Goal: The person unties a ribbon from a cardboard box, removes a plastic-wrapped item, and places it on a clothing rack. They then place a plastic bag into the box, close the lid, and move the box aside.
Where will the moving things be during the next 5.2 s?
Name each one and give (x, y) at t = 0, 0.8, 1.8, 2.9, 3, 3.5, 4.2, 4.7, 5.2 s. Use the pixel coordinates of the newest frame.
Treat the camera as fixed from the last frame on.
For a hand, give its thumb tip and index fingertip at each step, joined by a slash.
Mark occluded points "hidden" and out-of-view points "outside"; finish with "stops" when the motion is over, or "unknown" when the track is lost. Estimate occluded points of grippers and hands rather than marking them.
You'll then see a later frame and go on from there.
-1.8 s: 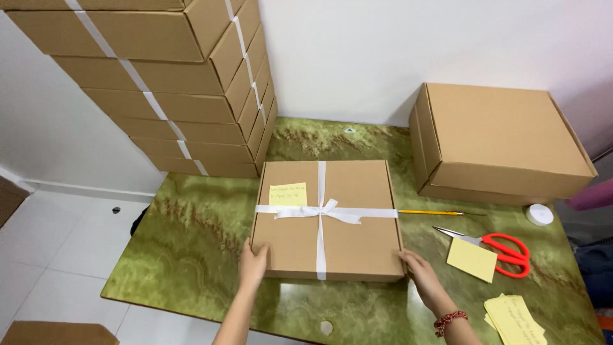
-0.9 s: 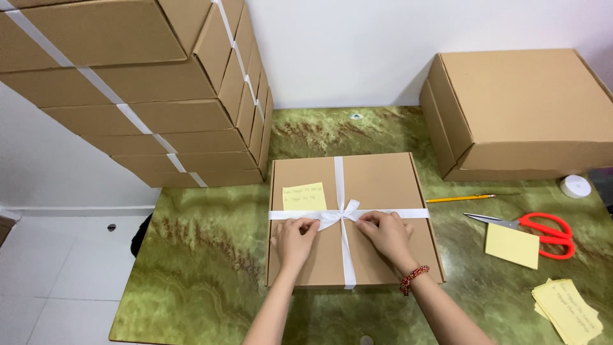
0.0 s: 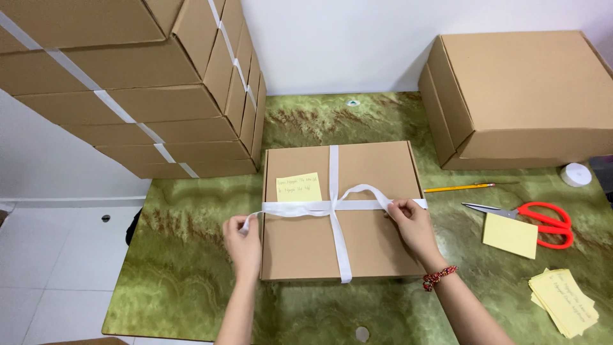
yellow handwritten sticky note: (298, 188) (298, 188) (300, 190) (429, 225) (466, 248) (576, 307) (564, 304) (556, 306) (553, 301)
left hand: (254, 219)/(251, 222) (351, 130)/(357, 123) (282, 184)/(279, 181) (416, 202)/(412, 201) (458, 220)/(451, 220) (552, 285)/(547, 274) (566, 282)/(557, 267) (550, 280)/(546, 278) (545, 274)/(549, 267)
right hand: (387, 207)/(387, 208) (336, 233)/(339, 231) (319, 196)/(317, 186) (461, 227)/(457, 224) (500, 254)/(495, 251) (609, 332)/(602, 332) (591, 319)/(591, 324) (590, 314)/(588, 320) (577, 302)/(580, 313)

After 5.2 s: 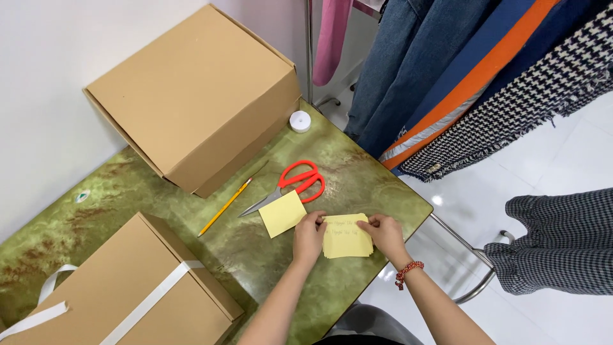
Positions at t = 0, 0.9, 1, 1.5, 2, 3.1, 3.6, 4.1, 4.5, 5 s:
flat cardboard box with hinged lid: (129, 292) (129, 292) (129, 292) (129, 292) (147, 322) (105, 320) (105, 310) (104, 269) (130, 267) (119, 284)
long white ribbon: (149, 301) (149, 301) (149, 301) (149, 301) (149, 303) (153, 315) outside (182, 337) outside outside
left hand: (324, 225)/(325, 215) (337, 252)/(333, 224) (331, 259)/(321, 233) outside outside outside outside outside outside outside
right hand: (356, 225)/(365, 227) (346, 245)/(351, 218) (338, 243)/(344, 219) (195, 321)/(186, 306) outside/(125, 344) outside outside (131, 322)/(186, 299) (157, 312)/(201, 298) (149, 328)/(186, 303)

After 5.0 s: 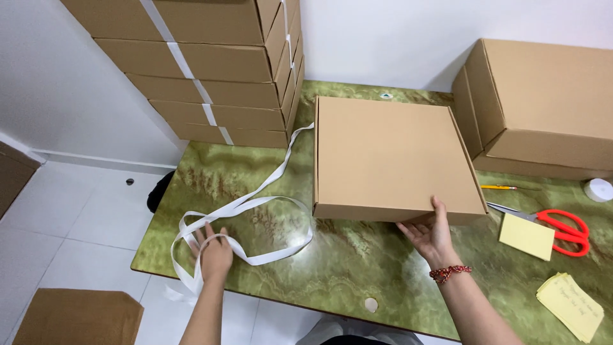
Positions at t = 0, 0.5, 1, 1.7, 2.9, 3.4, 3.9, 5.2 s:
flat cardboard box with hinged lid: (395, 159) (405, 168) (382, 169) (374, 174) (431, 225) stops
long white ribbon: (235, 220) (259, 214) (243, 194) (253, 243) outside outside (502, 313) outside
left hand: (222, 230)/(206, 221) (291, 198)/(289, 187) (258, 158)/(256, 153) (251, 177)/(248, 157) (440, 312)/(404, 281) outside/(510, 322) outside outside/(578, 343)
right hand: (434, 198)/(425, 210) (447, 206)/(440, 216) (423, 205)/(418, 212) (414, 206)/(414, 226) outside/(602, 312) outside outside outside

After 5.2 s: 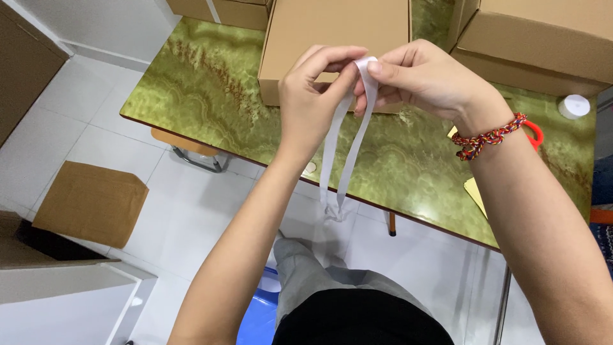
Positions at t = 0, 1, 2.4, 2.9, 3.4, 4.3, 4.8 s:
long white ribbon: (347, 129) (347, 113) (353, 84) (354, 88) (318, 75) (348, 104) (348, 93)
left hand: (355, 66)/(363, 55) (365, 110)/(373, 96) outside (389, 19)/(398, 4) outside (316, 110)/(331, 111) (372, 79)/(365, 70)
right hand: (365, 69)/(357, 94) (365, 34)/(350, 40) (368, 120)/(321, 148) (378, 95)/(320, 136) (333, 150)/(327, 150) (334, 40)/(322, 51) (343, 14)/(325, 13)

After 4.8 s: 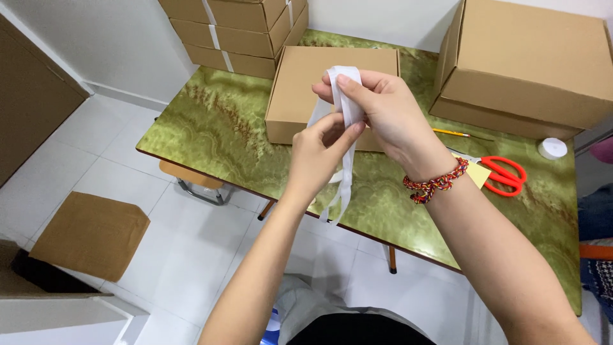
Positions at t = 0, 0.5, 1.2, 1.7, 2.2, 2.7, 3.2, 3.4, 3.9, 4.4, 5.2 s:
long white ribbon: (343, 139) (361, 148) (381, 149) (375, 144) (381, 132) (399, 153) (415, 160) (417, 156) (415, 160) (432, 198) outside
left hand: (363, 128)/(357, 120) (379, 131)/(384, 138) (396, 184)/(394, 183) (365, 214)/(368, 224) (345, 173)/(327, 134) (370, 146)/(366, 106) (393, 139)/(413, 150) (392, 143)/(412, 159) (405, 168)/(415, 181) (445, 170)/(446, 179) (603, 212)/(592, 224)
right hand: (338, 80)/(323, 77) (344, 82)/(332, 84) (372, 77)/(360, 79) (384, 45)/(370, 48) (377, 50)/(360, 58) (386, 86)/(371, 106) (395, 82)/(378, 105) (400, 77)/(383, 99) (443, 76)/(426, 79) (444, 169)/(421, 191) (594, 166)/(588, 167)

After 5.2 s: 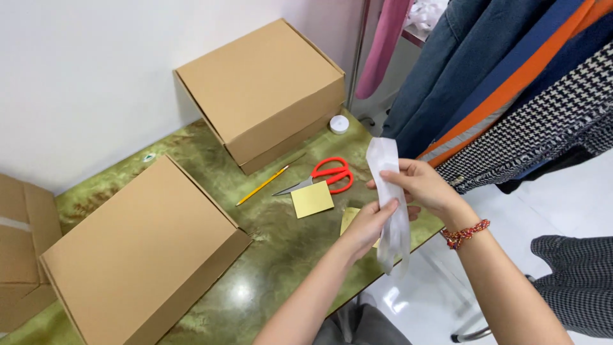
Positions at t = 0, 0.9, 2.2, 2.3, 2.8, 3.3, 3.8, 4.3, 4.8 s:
flat cardboard box with hinged lid: (142, 257) (142, 257) (162, 259) (155, 262) (155, 278) (121, 321) (86, 330) stops
long white ribbon: (390, 201) (367, 180) (351, 169) stops
left hand: (407, 199)/(409, 203) (333, 170)/(332, 170) (175, 321)/(194, 322) (167, 325)/(181, 329) (95, 336)/(105, 337) outside outside outside outside
right hand: (374, 178)/(371, 175) (350, 159)/(349, 149) (227, 219)/(232, 218) (226, 219)/(231, 218) (232, 233)/(231, 221) (227, 250)/(213, 239) (217, 261)/(206, 247) (211, 269)/(192, 254) (226, 301)/(197, 264)

